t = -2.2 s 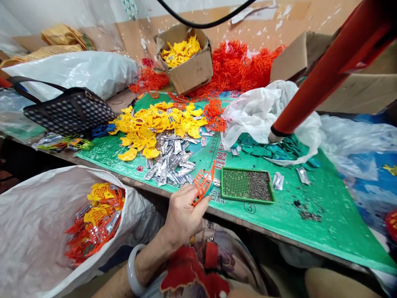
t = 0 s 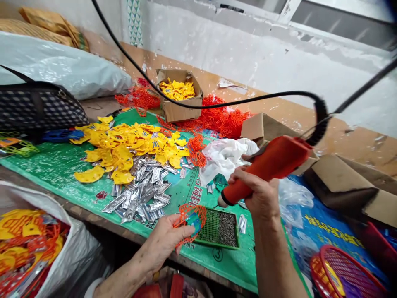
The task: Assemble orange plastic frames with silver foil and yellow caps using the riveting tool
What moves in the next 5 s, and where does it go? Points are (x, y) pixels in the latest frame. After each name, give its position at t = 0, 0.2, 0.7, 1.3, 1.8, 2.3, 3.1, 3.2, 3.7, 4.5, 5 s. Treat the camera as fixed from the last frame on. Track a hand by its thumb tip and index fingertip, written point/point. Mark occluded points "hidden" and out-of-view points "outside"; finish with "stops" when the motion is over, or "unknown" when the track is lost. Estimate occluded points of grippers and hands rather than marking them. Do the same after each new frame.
orange plastic frame with teal cap: (191, 222) (191, 215) (193, 222) (190, 226) (189, 228) (186, 230) (190, 228) (189, 228) (189, 229) (187, 231) (185, 235)
orange electric riveting tool: (267, 168) (289, 171) (281, 183) (280, 191) (276, 208) (278, 241) (297, 246) (296, 246) (295, 244) (294, 253) (312, 275)
left hand: (196, 226)/(195, 232) (194, 228)/(191, 235) (197, 237)/(190, 244) (196, 243)/(188, 251) (196, 243)/(191, 251) (197, 242)/(187, 250) (193, 229)/(189, 238) (193, 229)/(188, 239) (195, 232)/(187, 242) (191, 227)/(188, 236) (192, 229)/(188, 240)
right hand: (236, 171)/(246, 153) (253, 176)/(257, 157) (249, 188)/(249, 170) (243, 195)/(246, 171) (238, 209)/(245, 182) (226, 228)/(243, 205) (264, 237)/(274, 200) (263, 237)/(272, 199) (255, 235)/(265, 200) (238, 237)/(253, 210) (236, 246)/(248, 223)

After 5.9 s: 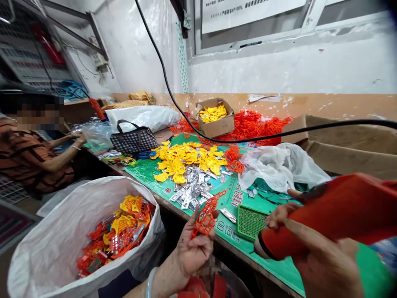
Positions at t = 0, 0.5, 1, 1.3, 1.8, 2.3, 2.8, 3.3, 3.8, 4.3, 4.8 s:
orange plastic frame with teal cap: (207, 215) (215, 216) (206, 227) (198, 213) (199, 211) (220, 202) (225, 205) (220, 209) (222, 207) (220, 213) (231, 215)
orange electric riveting tool: (329, 217) (318, 210) (309, 176) (306, 141) stops
silver foil piece: (228, 215) (228, 215) (228, 215) (228, 215) (224, 217) (233, 207) (234, 204) (233, 209) (239, 215) (232, 212) (231, 216)
left hand: (206, 215)/(208, 207) (206, 211)/(208, 216) (202, 222)/(207, 218) (195, 210)/(199, 204) (202, 210)/(203, 205) (230, 212)/(224, 204) (228, 203)/(230, 198) (226, 211)/(227, 208) (220, 203)/(221, 198) (218, 204)/(220, 204) unknown
right hand: (281, 215)/(295, 200) (276, 211)/(293, 197) (283, 176)/(303, 173) (238, 204)/(238, 199) (233, 213)/(227, 215) (236, 206)/(228, 203) (231, 208)/(234, 200) (231, 207)/(233, 204) (238, 207)/(240, 205) (227, 213)/(234, 204) (226, 219)/(237, 228)

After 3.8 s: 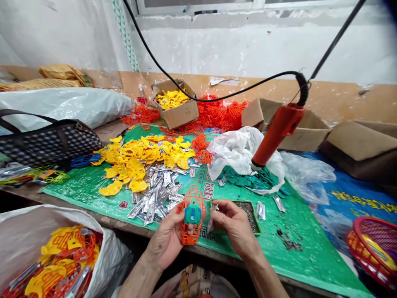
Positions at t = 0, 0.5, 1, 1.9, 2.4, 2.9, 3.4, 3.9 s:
orange plastic frame with teal cap: (192, 215) (191, 223) (204, 224) (205, 222) (212, 231) (210, 232) (210, 227) (214, 230)
silver foil piece: (212, 219) (204, 218) (204, 223) (214, 237) hidden hidden hidden hidden
right hand: (211, 213)/(212, 205) (199, 224)/(206, 207) (199, 231)/(211, 238) (220, 240)/(219, 240) (224, 259)/(220, 256) (221, 259)/(219, 257) (221, 251)/(216, 247) (225, 252)/(220, 249)

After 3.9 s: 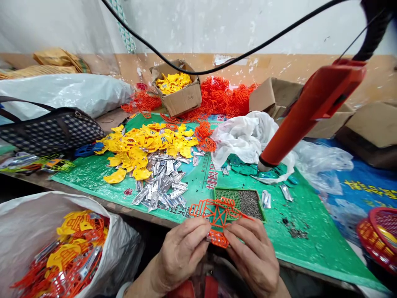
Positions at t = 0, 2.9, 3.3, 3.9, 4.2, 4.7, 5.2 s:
orange plastic frame with teal cap: (217, 218) (179, 211) (188, 213) (191, 219) (199, 215) stops
orange electric riveting tool: (309, 113) (309, 113) (309, 113) (282, 116) (265, 154) (264, 160) (259, 160)
silver foil piece: hidden (173, 201) (184, 203) (191, 211) (197, 211) (199, 208) (200, 208)
left hand: (203, 237)/(213, 230) (176, 200)/(175, 202) (185, 203)/(183, 202) (194, 216)/(196, 214) (202, 216)/(205, 216) (204, 214)/(206, 212) (206, 214)/(207, 212)

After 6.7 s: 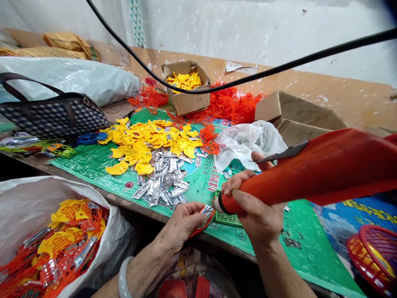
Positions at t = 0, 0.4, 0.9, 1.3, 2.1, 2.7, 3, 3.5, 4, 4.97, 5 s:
orange electric riveting tool: (310, 171) (306, 176) (303, 182) (302, 168) (277, 171) (273, 171) (317, 164) (284, 169) (286, 171) (284, 176) (284, 176)
left hand: (214, 217)/(216, 216) (214, 218)/(215, 216) (212, 220)/(212, 215) (209, 210)/(208, 208) (207, 204)/(199, 207) (211, 203)/(202, 206) (213, 205)/(207, 206) (216, 207)/(209, 206) (216, 207)/(208, 206) (213, 208)/(207, 211) (213, 208)/(207, 212)
right hand: (233, 189)/(253, 156) (228, 192)/(245, 160) (227, 197)/(246, 164) (247, 178)/(251, 179) (240, 180)/(244, 181) (240, 179)/(244, 178) (253, 178)/(261, 171) (233, 193)/(246, 163) (228, 193)/(241, 162) (216, 202)/(222, 199) (215, 202)/(221, 200)

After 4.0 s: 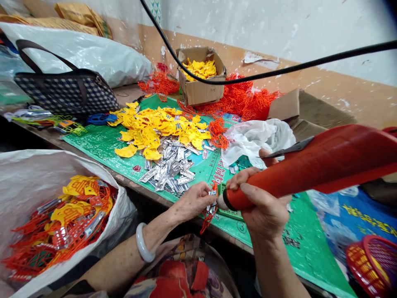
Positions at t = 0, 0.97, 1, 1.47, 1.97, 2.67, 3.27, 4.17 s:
orange plastic frame with teal cap: (210, 209) (210, 210) (210, 210) (213, 204) (198, 216) (184, 191) (178, 182) (198, 188)
orange electric riveting tool: (313, 166) (310, 172) (309, 172) (321, 170) (325, 146) (330, 118) stops
silver foil piece: (212, 202) (211, 199) (211, 199) (211, 200) (200, 200) (189, 181) hidden hidden
silver foil piece: hidden hidden hidden hidden hidden hidden (197, 170) (205, 186)
left hand: (223, 198)/(213, 196) (219, 199)/(213, 201) (220, 199)/(213, 201) (218, 198)/(214, 196) (199, 194)/(204, 194) (177, 185)/(187, 179) (186, 177)/(184, 169) (198, 192)/(208, 180)
right hand: (242, 184)/(259, 155) (228, 191)/(234, 189) (227, 192)/(233, 190) (252, 181)/(270, 160) unknown

